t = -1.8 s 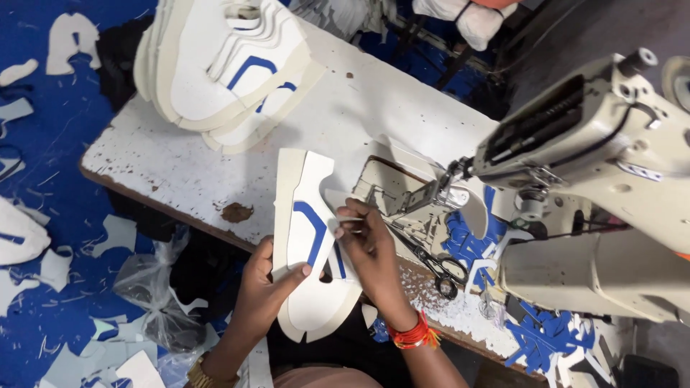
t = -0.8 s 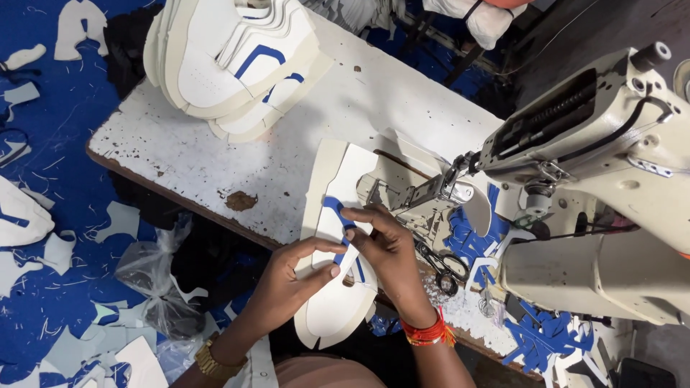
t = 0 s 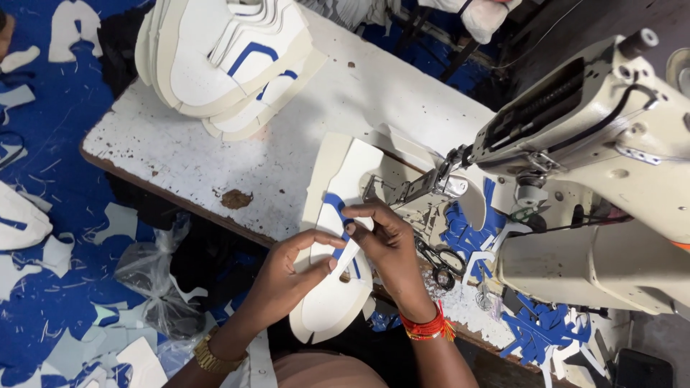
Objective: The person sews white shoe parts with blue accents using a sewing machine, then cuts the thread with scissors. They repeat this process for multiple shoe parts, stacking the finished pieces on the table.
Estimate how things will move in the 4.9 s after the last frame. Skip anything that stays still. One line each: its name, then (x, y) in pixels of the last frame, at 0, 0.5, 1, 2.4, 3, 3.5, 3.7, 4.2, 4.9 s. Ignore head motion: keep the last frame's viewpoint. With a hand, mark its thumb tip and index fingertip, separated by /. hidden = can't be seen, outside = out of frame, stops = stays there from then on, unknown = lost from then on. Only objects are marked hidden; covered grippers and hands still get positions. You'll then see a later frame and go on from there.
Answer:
white shoe upper with blue accents: (336, 237) (355, 245) (380, 249) (386, 203) (392, 199) (424, 209) (431, 214) (425, 218) (445, 208)
left hand: (334, 263)/(343, 247) (345, 271)/(365, 257) (378, 249)/(402, 246) (392, 197)/(410, 193) (402, 183)/(419, 177) (421, 204)/(431, 192) (427, 207)/(434, 194) (431, 204)/(437, 188) (430, 209)/(438, 190)
right hand: (348, 231)/(344, 214) (376, 243)/(371, 213) (425, 243)/(428, 220) (421, 201)/(435, 173) (420, 205)/(436, 173) (456, 218)/(445, 176) (463, 226)/(442, 179) (488, 267)/(457, 267) (468, 251)/(481, 229)

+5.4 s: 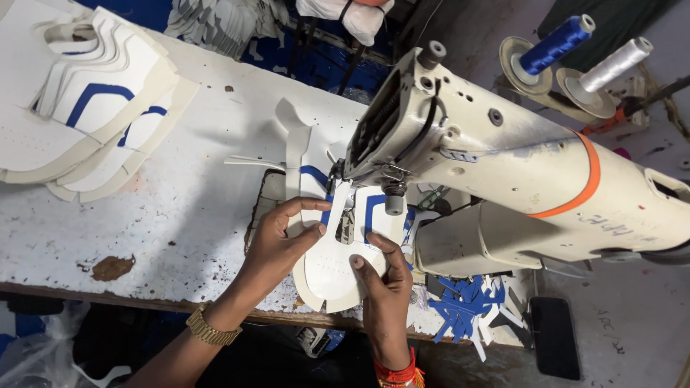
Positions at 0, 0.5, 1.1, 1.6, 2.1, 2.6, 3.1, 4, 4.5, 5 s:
white shoe upper with blue accents: (343, 226) (338, 210) (336, 194) (336, 191) (336, 191) (336, 191) (336, 191) (324, 191) (302, 228) (321, 223)
white shoe upper with blue accents: (259, 162) (259, 162) (259, 162) (257, 127) (235, 142) (233, 145) (227, 153) (232, 91) stops
black-handled scissors: hidden hidden hidden (340, 272) (311, 267) (288, 244) (286, 249) (319, 265) hidden hidden
left hand: (325, 229)/(330, 210) (322, 211)/(321, 199) (321, 191)/(315, 185) (308, 161)/(277, 140) (277, 181)/(272, 171) (280, 186)/(275, 179) (278, 181)/(277, 169) (315, 180)/(312, 173) (308, 211)/(308, 185) (315, 213)/(308, 184)
right hand: (356, 260)/(368, 237) (355, 240)/(368, 216) (365, 214)/(380, 188) (365, 289)/(364, 263) (300, 300)/(318, 256) (290, 280)/(297, 235) (283, 275)/(292, 230) (333, 287)/(336, 246) (342, 231)/(335, 192) (338, 219)/(332, 178)

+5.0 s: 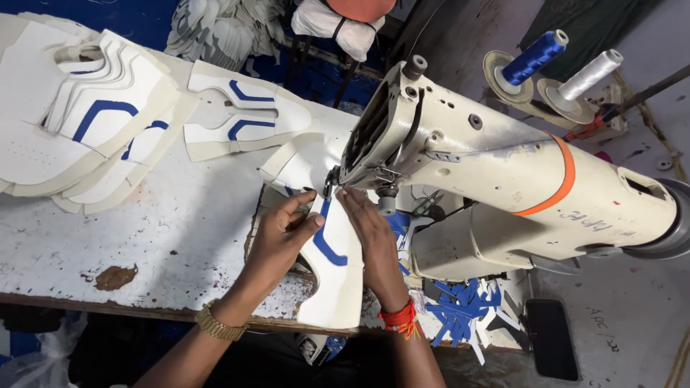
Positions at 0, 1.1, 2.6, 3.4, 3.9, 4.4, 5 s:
white shoe upper with blue accents: (329, 232) (323, 209) (313, 197) (308, 173) stops
white shoe upper with blue accents: (246, 111) (246, 111) (246, 111) (217, 110) (251, 113) stops
white shoe upper with blue accents: (70, 108) (70, 108) (70, 108) (70, 108) (93, 113) (125, 96) (245, 273)
left hand: (323, 222)/(315, 194) (321, 208)/(313, 177) (320, 181)/(330, 167) (263, 145)/(256, 120) (81, 130)/(2, 107) (103, 125)/(71, 90) (211, 293)/(210, 283)
right hand: (346, 228)/(340, 189) (337, 230)/(341, 188) (348, 225)/(347, 189) (351, 230)/(353, 193) unknown

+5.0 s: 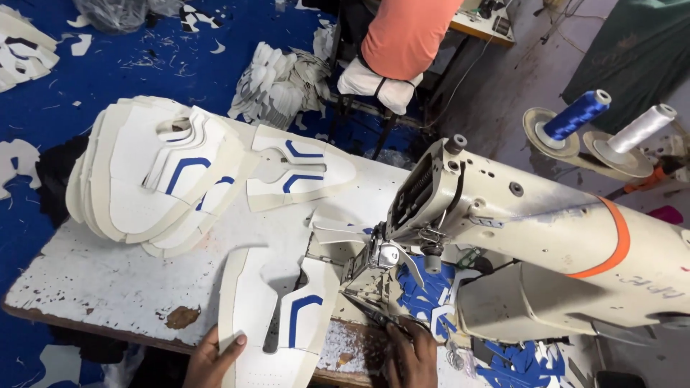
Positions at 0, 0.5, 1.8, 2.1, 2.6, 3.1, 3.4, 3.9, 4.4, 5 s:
white shoe upper with blue accents: (275, 318) (272, 309) (278, 317) (273, 320) (270, 321) (271, 323) (271, 323) (282, 324) (284, 328) (287, 329)
blue angled accent strip: hidden hidden (376, 333) (295, 328) (249, 312) (251, 310) (257, 307) (274, 307) (278, 308) (280, 308)
left hand: (243, 336)/(242, 327) (256, 331)/(251, 320) (245, 339)/(245, 322) (245, 340)/(244, 327) (245, 341)/(244, 326) (255, 345)/(246, 326) (258, 345)/(247, 325) (272, 350)/(256, 320) (280, 354)/(279, 334) (283, 352)/(284, 337)
right hand: (392, 353)/(392, 326) (436, 322)/(439, 301) (392, 344)/(390, 335) (310, 342)/(304, 322) (257, 327)/(247, 303) (258, 327)/(250, 303) (285, 314)/(275, 294) (276, 325)/(273, 302) (282, 327)/(274, 299) (284, 328)/(275, 300)

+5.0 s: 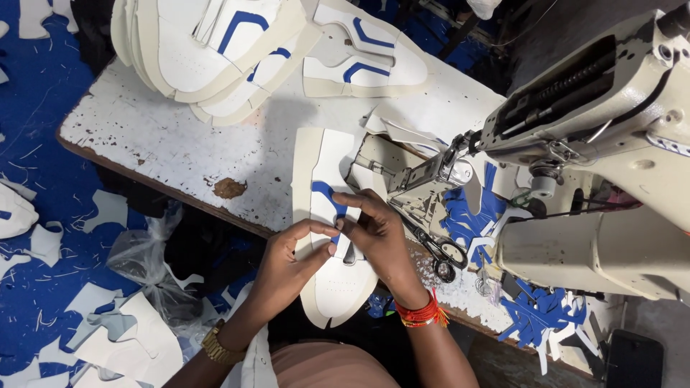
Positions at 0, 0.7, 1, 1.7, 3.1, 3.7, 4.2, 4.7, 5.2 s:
white shoe upper with blue accents: (336, 228) (349, 235) (382, 252) (434, 216) (448, 164) (458, 164) (500, 180) (489, 190) (516, 182)
blue angled accent strip: (337, 206) (345, 207) (369, 220) (416, 209) (419, 170) (430, 158) (439, 151) stops
left hand: (335, 248)/(337, 234) (338, 250)/(341, 241) (347, 263)/(360, 252) (381, 212)/(399, 212) (390, 176)/(404, 175) (406, 170)/(417, 167) (425, 187)/(432, 179) (430, 190)/(442, 169) (437, 195)/(445, 173)
right hand: (338, 226)/(334, 197) (347, 224)/(341, 199) (370, 226)/(363, 202) (428, 213)/(434, 191) (424, 192)/(444, 158) (426, 201)/(441, 161) (461, 206)/(453, 160) (495, 232)/(469, 219) (465, 236)/(481, 219)

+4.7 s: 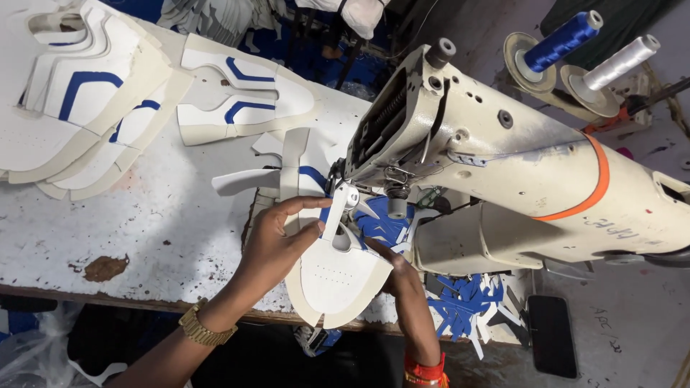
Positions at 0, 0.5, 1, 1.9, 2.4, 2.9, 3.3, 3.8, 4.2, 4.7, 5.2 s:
white shoe upper with blue accents: (257, 167) (257, 167) (257, 167) (257, 167) (285, 142) (255, 153) (245, 150) (256, 116) stops
white shoe upper with blue accents: (334, 237) (346, 230) (343, 225) (341, 204) (321, 201) (321, 201) (321, 201) (331, 192) (299, 229) (316, 226) (325, 217)
black-handled scissors: (346, 282) (346, 282) (346, 282) (346, 282) (346, 282) (301, 286) (273, 258) (308, 270) hidden hidden hidden
blue angled accent strip: (322, 185) (326, 186) (326, 185) (328, 167) (324, 170) (324, 170) (324, 170) (317, 173) (291, 226) (312, 235) (322, 234)
left hand: (322, 227)/(331, 203) (329, 230)/(335, 206) (329, 229)/(332, 208) (326, 205)/(317, 172) (306, 169)/(295, 163) (283, 191)/(279, 177) (279, 182)/(270, 175) (300, 132)/(313, 107) (314, 204)/(319, 192) (313, 211)/(312, 189) (313, 227)/(311, 196)
right hand: (400, 250)/(380, 239) (370, 261)/(382, 241) (360, 259)/(374, 230) (382, 229)/(399, 204) (367, 304)/(367, 274) (312, 314)/(322, 270) (300, 284)/(300, 238) (338, 307)/(333, 274) (340, 265)/(343, 219) (345, 236)/(337, 196) (342, 247)/(337, 214)

